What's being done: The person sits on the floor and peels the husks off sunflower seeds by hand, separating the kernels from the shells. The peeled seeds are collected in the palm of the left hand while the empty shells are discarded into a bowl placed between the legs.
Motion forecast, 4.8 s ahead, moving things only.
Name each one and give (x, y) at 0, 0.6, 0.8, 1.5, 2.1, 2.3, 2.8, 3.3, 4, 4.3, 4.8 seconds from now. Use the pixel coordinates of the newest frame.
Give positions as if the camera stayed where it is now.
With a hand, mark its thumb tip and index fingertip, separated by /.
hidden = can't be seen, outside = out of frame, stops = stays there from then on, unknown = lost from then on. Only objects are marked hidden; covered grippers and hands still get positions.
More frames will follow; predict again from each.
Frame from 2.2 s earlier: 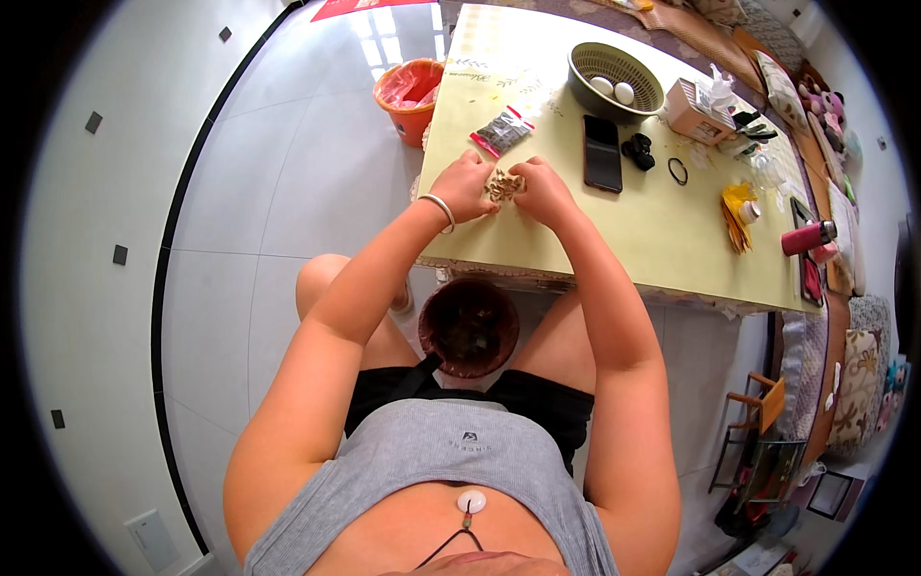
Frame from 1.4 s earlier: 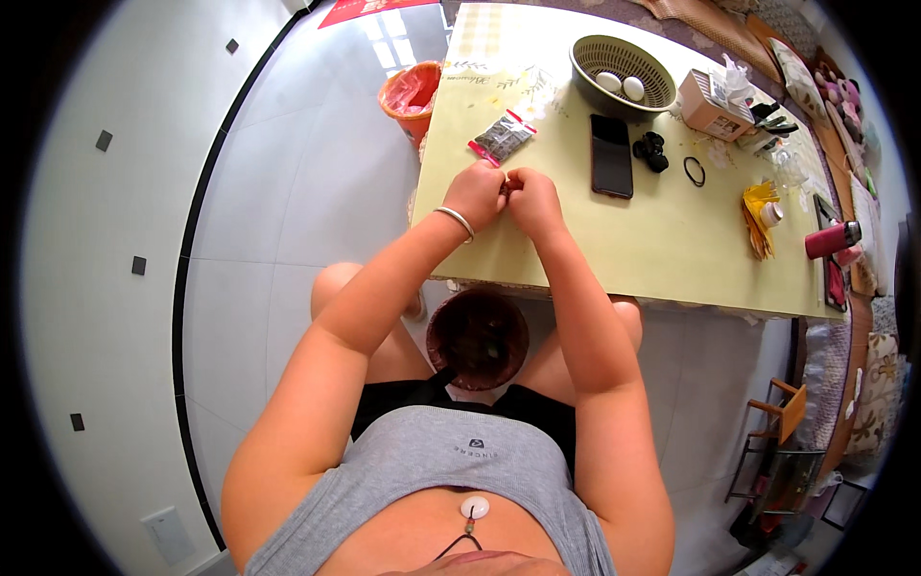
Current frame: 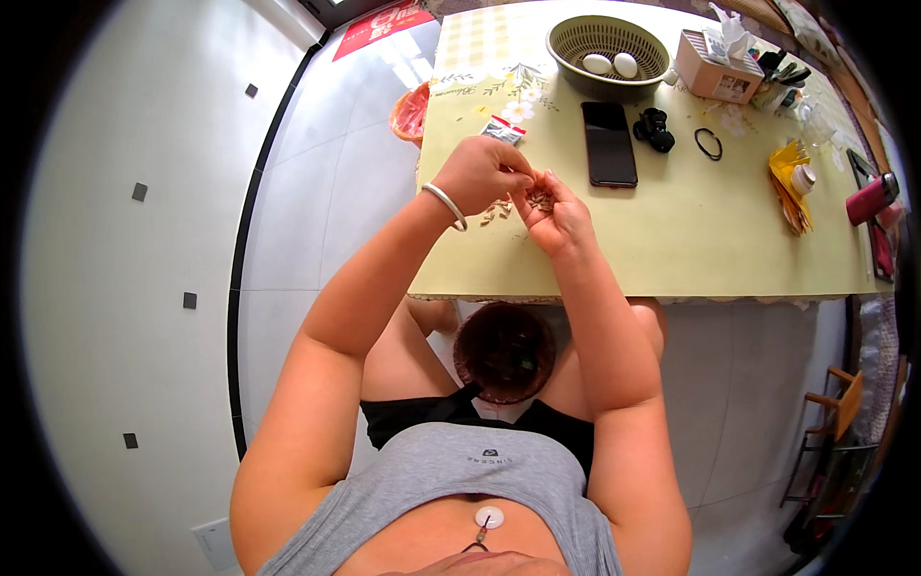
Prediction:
handful of peeled sunflower kernels: (540, 200) (546, 199) (544, 199) (565, 195) (556, 194) (550, 196) (567, 205) (557, 201) (560, 198) stops
left hand: (522, 184)/(525, 177) (487, 208)/(496, 200) (486, 204)/(489, 200) (502, 206)/(511, 194) (503, 205)/(504, 205) (497, 197)/(497, 196) (505, 180)/(506, 171) (517, 179)/(513, 175) (524, 177)/(520, 173) (522, 191)/(513, 186) (510, 202)/(512, 195)
right hand: (552, 172)/(531, 173) (554, 173)/(539, 176) (549, 174)/(534, 178) (574, 168)/(555, 166) (582, 163)/(548, 144) (576, 164)/(540, 148) (577, 172)/(559, 171) (571, 173)/(545, 166) (571, 173)/(552, 167) stops

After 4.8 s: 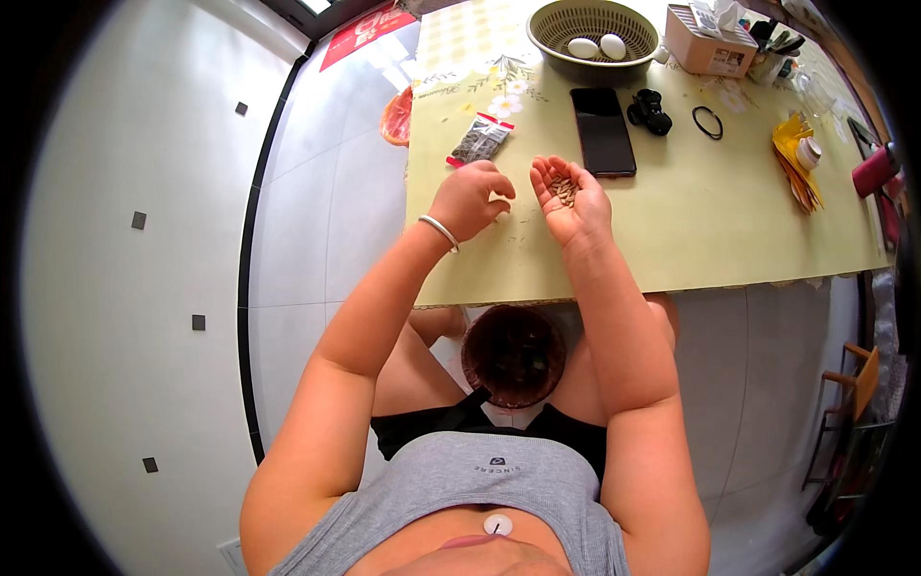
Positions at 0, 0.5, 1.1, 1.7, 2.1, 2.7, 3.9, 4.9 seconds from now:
handful of peeled sunflower kernels: (563, 190) (536, 199) (531, 203) (540, 198) (548, 194) (527, 205) (518, 209) (492, 241)
left hand: (506, 202)/(508, 194) (497, 179)/(498, 172) (486, 191)/(484, 188) (482, 206)/(485, 199) (492, 214)/(491, 209) (490, 191)/(491, 185) (496, 188)/(496, 184) (395, 460)/(467, 498)
right hand: (571, 166)/(552, 161) (543, 171)/(519, 170) (533, 176)/(510, 178) (543, 173)/(521, 173) (554, 168)/(532, 168) (533, 177)/(508, 179) (530, 179)/(502, 181) (501, 181)/(465, 157)

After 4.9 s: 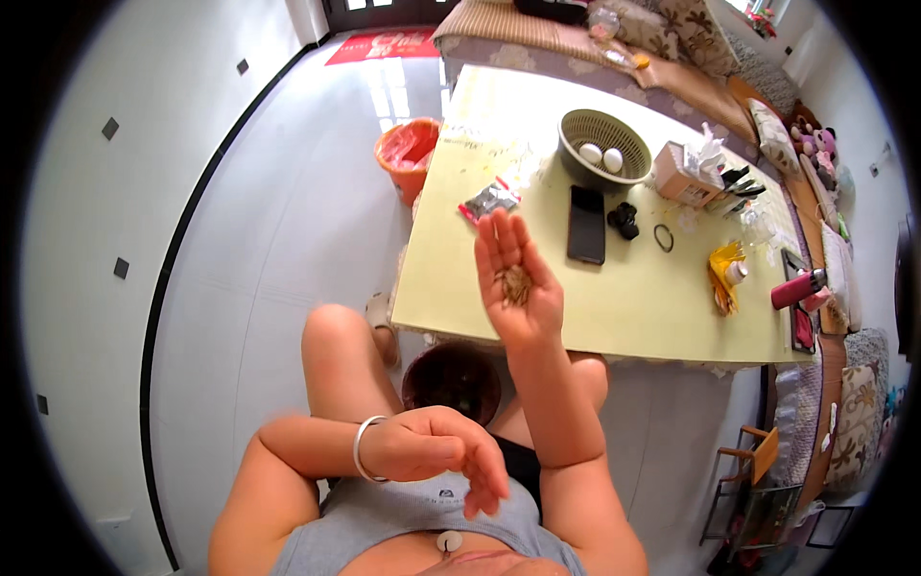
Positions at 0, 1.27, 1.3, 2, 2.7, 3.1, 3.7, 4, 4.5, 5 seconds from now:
small seed packet with red ends: (489, 202) (489, 202) (489, 202) (513, 182) stops
left hand: (458, 439)/(505, 473) (427, 416)/(428, 419) (429, 415)/(432, 419) (423, 406)/(428, 409) (430, 383)/(438, 389) (414, 369)/(421, 371) (393, 373)/(400, 379) (394, 373)/(400, 378) (395, 375)/(400, 380) (402, 376)/(407, 380)
right hand: (535, 243)/(516, 217) (537, 289)/(543, 265) (543, 287)/(549, 264) (514, 209)/(508, 190) (476, 291)/(475, 247) (464, 400)/(444, 355) (438, 235)/(441, 202) (423, 336)/(402, 298) (500, 308)/(487, 273) (465, 396)/(443, 365)

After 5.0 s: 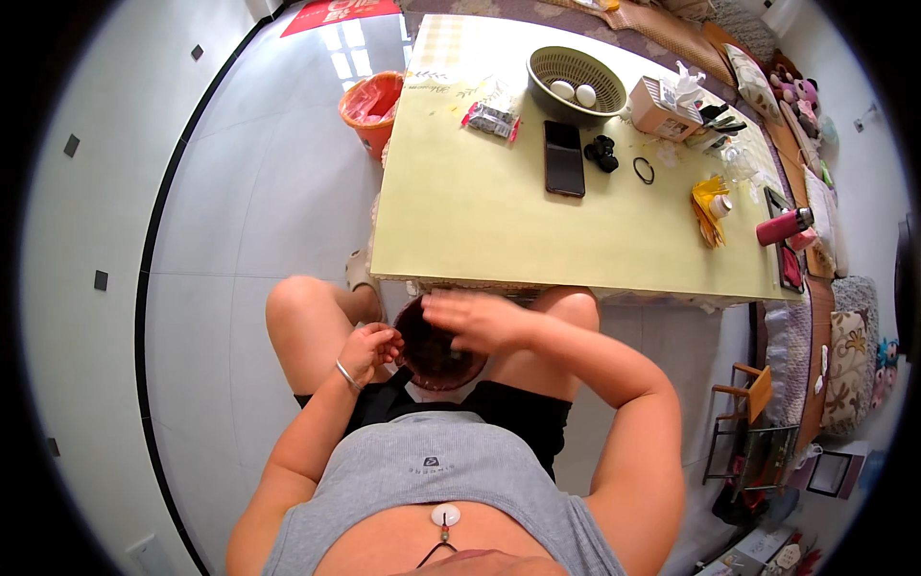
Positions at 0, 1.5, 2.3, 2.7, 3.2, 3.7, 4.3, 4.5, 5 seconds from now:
left hand: (391, 330)/(396, 334) (426, 316)/(449, 328) (225, 319)/(223, 310) (279, 306)/(261, 293) (327, 300)/(314, 270) (326, 287)/(315, 273) (316, 290)/(307, 276) stops
right hand: (457, 343)/(431, 313) (469, 310)/(458, 301) (641, 344)/(635, 336) (548, 486)/(550, 486) (620, 413)/(622, 410) (551, 173)/(589, 163) (548, 157)/(582, 149) stops

